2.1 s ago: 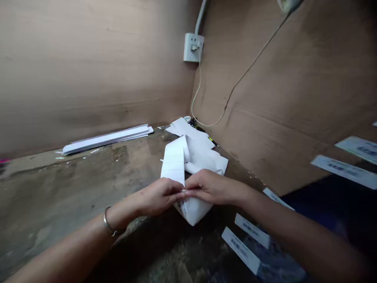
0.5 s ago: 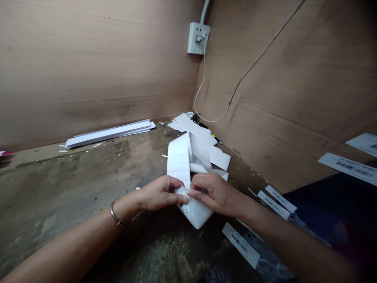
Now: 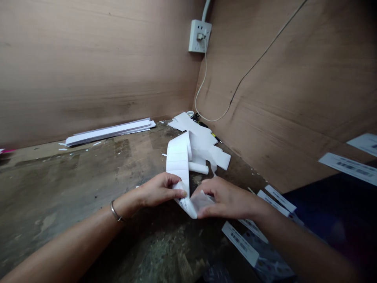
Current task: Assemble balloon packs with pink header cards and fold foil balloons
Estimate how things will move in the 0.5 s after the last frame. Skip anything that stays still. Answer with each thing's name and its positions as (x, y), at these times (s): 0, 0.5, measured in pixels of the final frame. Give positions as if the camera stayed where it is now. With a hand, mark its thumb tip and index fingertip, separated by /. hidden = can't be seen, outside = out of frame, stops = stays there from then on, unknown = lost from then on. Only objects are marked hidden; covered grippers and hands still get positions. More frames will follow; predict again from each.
right hand: (198, 218)/(198, 206) (202, 201)/(204, 207)

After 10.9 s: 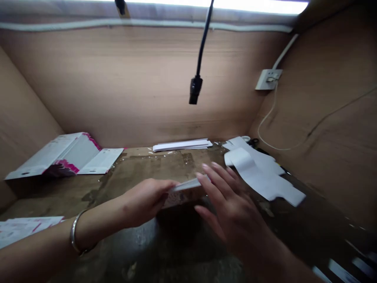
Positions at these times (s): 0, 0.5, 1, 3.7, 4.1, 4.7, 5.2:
stack of pink and white balloon packs: (184, 193) (187, 205) (197, 237) hidden (187, 207) (190, 237) (190, 237)
white paper band strip: hidden hidden hidden (185, 143) (194, 137) (210, 198) (219, 212)
left hand: (170, 197)/(183, 192) (166, 216)/(162, 185) (177, 245)/(178, 244) (170, 145)/(168, 144) (179, 151)/(183, 146) (172, 179)/(178, 193) (187, 217)/(184, 220)
right hand: (202, 204)/(195, 181) (200, 216)/(190, 212) (201, 244)/(191, 240) unknown

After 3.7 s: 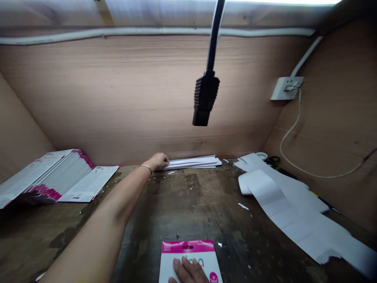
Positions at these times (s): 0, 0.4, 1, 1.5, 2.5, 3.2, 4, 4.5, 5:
stack of pink and white balloon packs: hidden (190, 281) outside outside outside outside outside outside outside
white paper band strip: (188, 161) (200, 159) (231, 282) outside outside outside outside outside outside
left hand: (170, 163)/(169, 162) (180, 176)/(185, 170) (165, 238)/(176, 255) outside outside unknown

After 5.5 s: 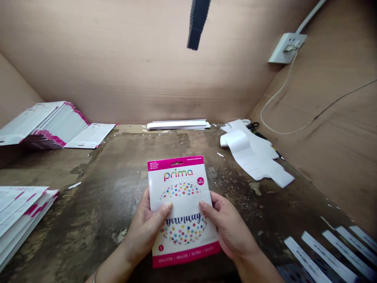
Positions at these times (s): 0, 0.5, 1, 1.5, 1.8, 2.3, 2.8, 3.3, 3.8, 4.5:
white paper band strip: (184, 206) (183, 205) (172, 199) (180, 198) (181, 198) (177, 198) (176, 198) (176, 197) (178, 199) (183, 199)
left hand: (175, 202)/(161, 182) (162, 198)/(163, 186) (154, 197)/(153, 199) (164, 198)/(167, 203) (163, 201)/(166, 205) (166, 199)/(168, 198) (166, 200)/(168, 199) (165, 198)/(167, 197) (168, 204)/(173, 203) (175, 218)/(176, 205)
right hand: (200, 200)/(192, 191) (200, 201)/(192, 191) (195, 200)/(188, 196) (187, 198)/(184, 193) (195, 209)/(196, 194) (166, 225)/(167, 199) (172, 251)/(172, 205) (175, 246)/(172, 208) (180, 243)/(178, 209) (198, 242)/(195, 214)

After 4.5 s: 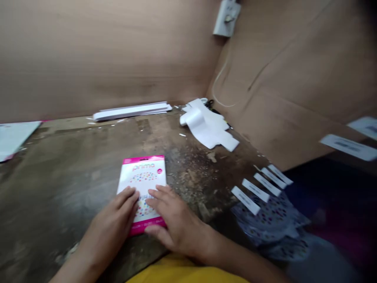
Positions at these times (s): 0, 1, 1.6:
white barcode sticker: (245, 200) (221, 180) (147, 186)
left hand: (138, 209)/(140, 195) (137, 208)/(141, 196) (132, 213)/(137, 198)
right hand: (159, 223)/(156, 199) (229, 183)/(227, 184) (146, 185)/(152, 190)

